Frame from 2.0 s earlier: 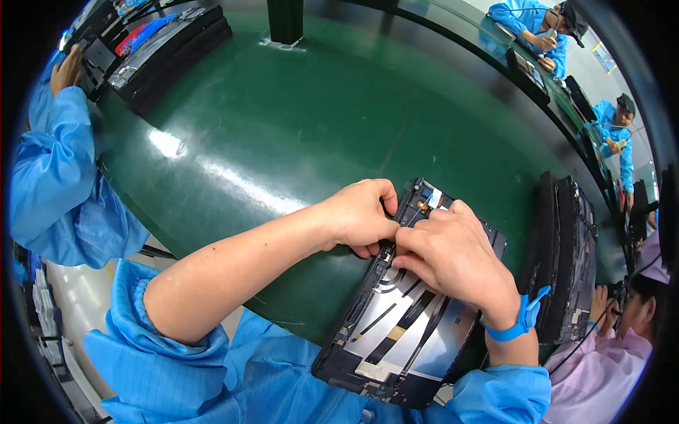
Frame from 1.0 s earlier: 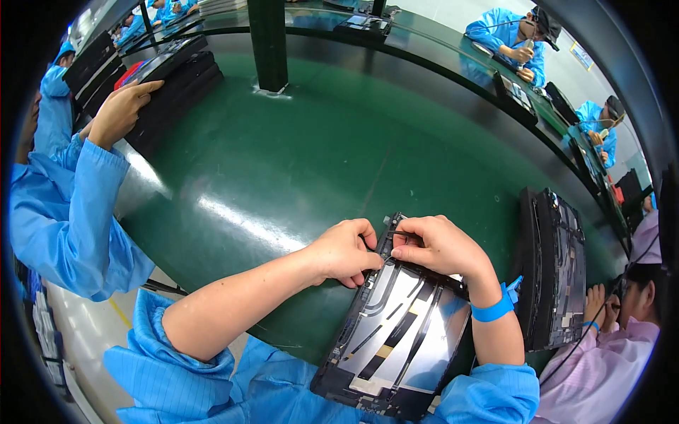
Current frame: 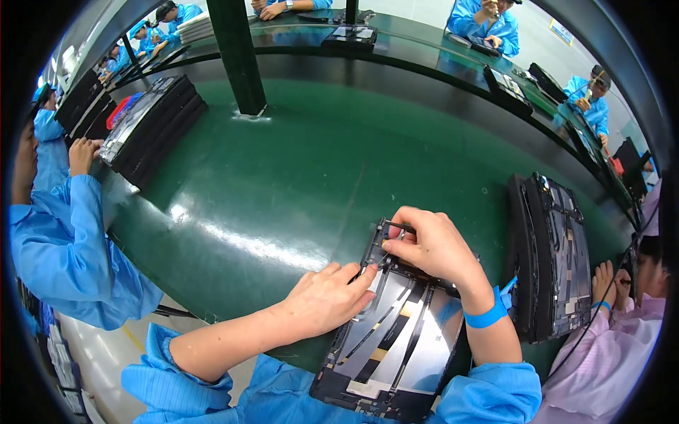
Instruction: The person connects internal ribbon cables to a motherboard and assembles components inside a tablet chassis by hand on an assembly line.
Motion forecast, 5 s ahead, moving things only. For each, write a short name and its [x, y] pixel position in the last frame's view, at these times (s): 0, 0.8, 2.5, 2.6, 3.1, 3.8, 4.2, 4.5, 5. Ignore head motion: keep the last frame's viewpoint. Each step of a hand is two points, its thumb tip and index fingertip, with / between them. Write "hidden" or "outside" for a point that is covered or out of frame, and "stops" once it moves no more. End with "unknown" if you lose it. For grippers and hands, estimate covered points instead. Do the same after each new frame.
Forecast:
open tablet chassis with ribbon cables: [395, 323] [398, 311] [346, 77] stops
open tablet chassis with ribbon cables: [561, 252] [561, 252] [553, 254] [555, 254] [395, 295] [389, 321] [372, 329] [375, 323] [382, 309]
thin black pry stick: [399, 226] [451, 229] hidden hidden hidden hidden hidden hidden hidden
left hand: [365, 297]/[372, 269] [364, 335]/[361, 273] [538, 322]/[517, 272] [540, 320]/[516, 269] [319, 370]/[311, 314] [325, 407]/[326, 378] [317, 389]/[313, 365] [348, 355]/[341, 338] [342, 350]/[329, 339]
right hand: [387, 245]/[397, 236] [442, 236]/[452, 239] [579, 283]/[570, 289] [576, 285]/[568, 290] [424, 361]/[443, 356] [441, 261]/[459, 240] [412, 269]/[409, 264] [386, 311]/[381, 301] [358, 332]/[354, 324]

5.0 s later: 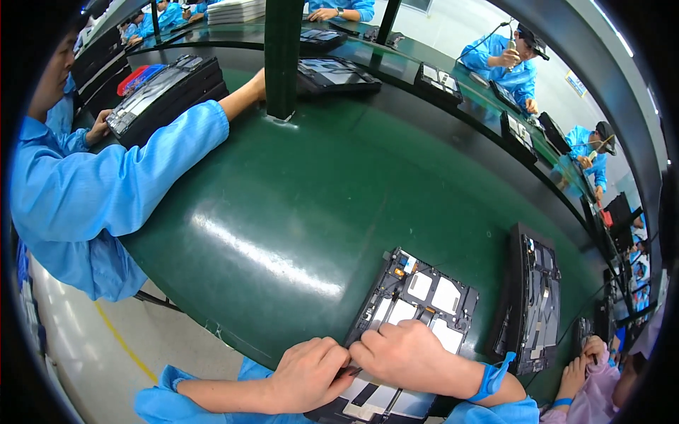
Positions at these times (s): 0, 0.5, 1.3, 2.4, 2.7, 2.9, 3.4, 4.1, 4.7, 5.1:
thin black pry stick: hidden [426, 272] [405, 289] [405, 291] [417, 280] [411, 278] [405, 298] [392, 309] [387, 315] [384, 316]
left hand: [351, 373]/[341, 363] [366, 311]/[367, 297] [365, 296]/[355, 288] [364, 296]/[354, 288] [364, 294]/[352, 287] [363, 292]/[351, 286] [362, 294]/[351, 287] [367, 289]/[405, 258] [371, 290]/[410, 265] [371, 288]/[414, 262]
right hand: [370, 358]/[368, 351] [415, 284]/[417, 272] [400, 281]/[405, 276] [403, 285]/[410, 281] [396, 287]/[406, 283] [395, 284]/[407, 283] [394, 303]/[407, 301] [393, 311]/[397, 309] [389, 318]/[393, 312] [390, 319]/[393, 313]

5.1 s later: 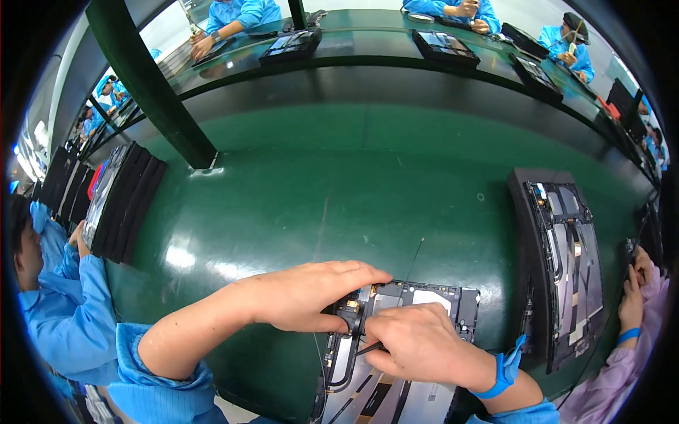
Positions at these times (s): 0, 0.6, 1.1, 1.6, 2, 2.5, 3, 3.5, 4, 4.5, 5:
open tablet chassis with ribbon cables: [396, 370] [393, 379] [385, 374] [383, 374] [383, 375] [383, 375] [391, 372] [394, 368] [391, 372] stops
thin black pry stick: [370, 348] [383, 326] [449, 299] [441, 300] [439, 301] [428, 312] [460, 317] [464, 320] [481, 320] [474, 320] [472, 316]
left hand: [342, 326]/[386, 279] [372, 302]/[405, 263] [409, 365]/[371, 338] [408, 350]/[368, 328] [401, 355]/[380, 331] [413, 360]/[386, 319] [424, 365]/[425, 332] [422, 373]/[433, 343] [423, 371]/[432, 341] [418, 367]/[438, 342] [419, 365]/[443, 340]
right hand: [377, 351]/[381, 341] [381, 336]/[391, 329] [441, 306]/[454, 306] [434, 309]/[448, 306] [434, 309]/[448, 307] [428, 321]/[441, 316] [446, 331]/[456, 327] [452, 343]/[466, 341] [461, 341]/[471, 339] [462, 342]/[470, 341] [464, 338]/[474, 336]

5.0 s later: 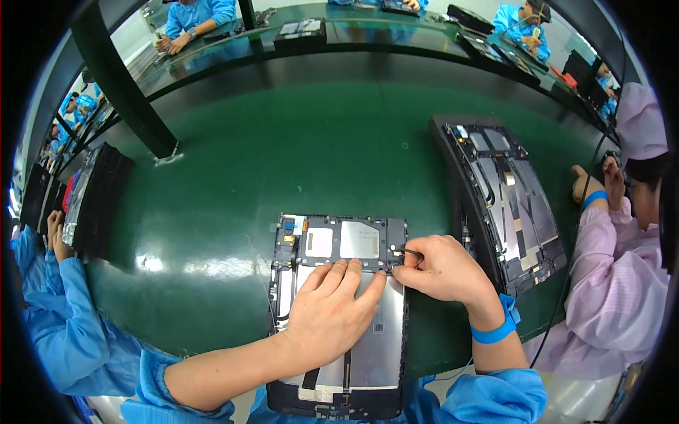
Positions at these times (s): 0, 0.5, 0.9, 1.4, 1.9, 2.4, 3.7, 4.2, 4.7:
thin black pry stick: [410, 251] [405, 232] [401, 233] [436, 246] [426, 228] [371, 237] hidden hidden hidden
left hand: [365, 305]/[382, 275] [381, 311]/[381, 263] [385, 311]/[381, 262] [382, 312]/[380, 262] [379, 318]/[382, 270] [384, 324]/[386, 274] stops
right hand: [405, 274]/[417, 273] [400, 263]/[406, 251] [401, 268]/[409, 257] [415, 267]/[425, 260] [407, 251]/[416, 248] [368, 246]/[377, 236] [408, 277]/[414, 271] [406, 277]/[412, 277] [418, 269]/[421, 272]

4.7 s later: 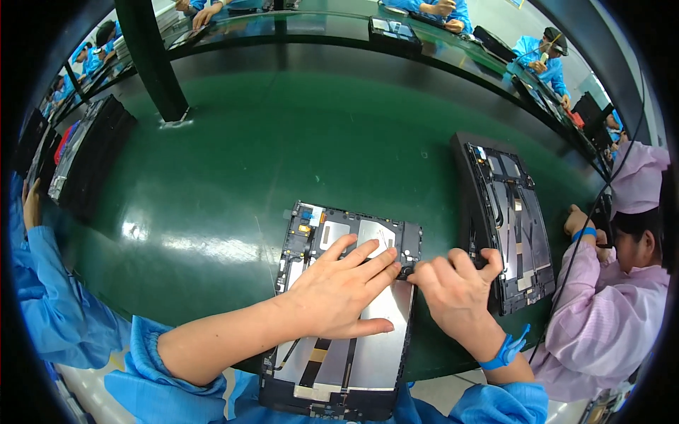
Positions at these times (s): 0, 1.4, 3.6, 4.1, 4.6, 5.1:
open tablet chassis with ribbon cables: [342, 311] [345, 309] [330, 325] [330, 322] [333, 321] [336, 318]
thin black pry stick: hidden hidden [291, 324] [293, 321] [286, 291] [281, 286]
left hand: [388, 326]/[391, 265] [393, 319]/[391, 262] [297, 382]/[281, 352] [295, 381]/[280, 354] [301, 375]/[280, 337] [309, 374]/[285, 325]
right hand: [425, 274]/[428, 277] [406, 274]/[412, 277] [293, 331]/[291, 319] [297, 326]/[294, 315] [293, 312]/[303, 299] [298, 311]/[300, 300]

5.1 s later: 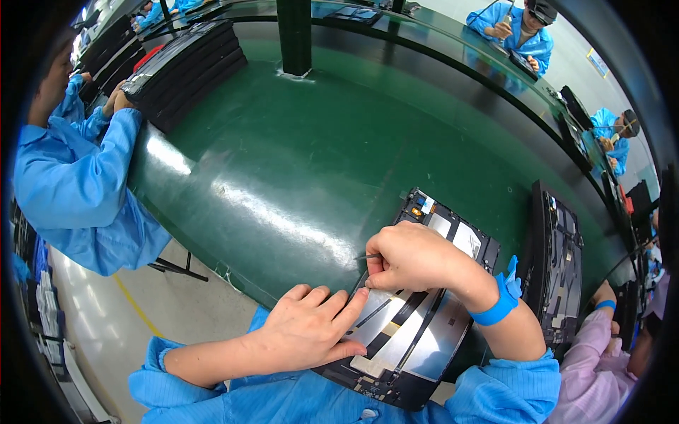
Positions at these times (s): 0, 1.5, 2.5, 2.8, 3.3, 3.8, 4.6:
open tablet chassis with ribbon cables: [408, 301] [403, 299] [405, 297] [405, 296] [402, 293] [402, 298] [393, 294]
thin black pry stick: [368, 257] [401, 237] [401, 207] [398, 205] hidden hidden hidden
left hand: [358, 349]/[358, 293] [355, 348]/[361, 291] [391, 243]/[379, 235] [386, 241]/[374, 233] [392, 241]/[381, 234] stops
right hand: [377, 284]/[380, 275] [397, 256]/[402, 250] [400, 231]/[408, 227] [400, 230]/[408, 226] [421, 249]/[426, 238] [394, 271]/[402, 262] [387, 259]/[395, 244]

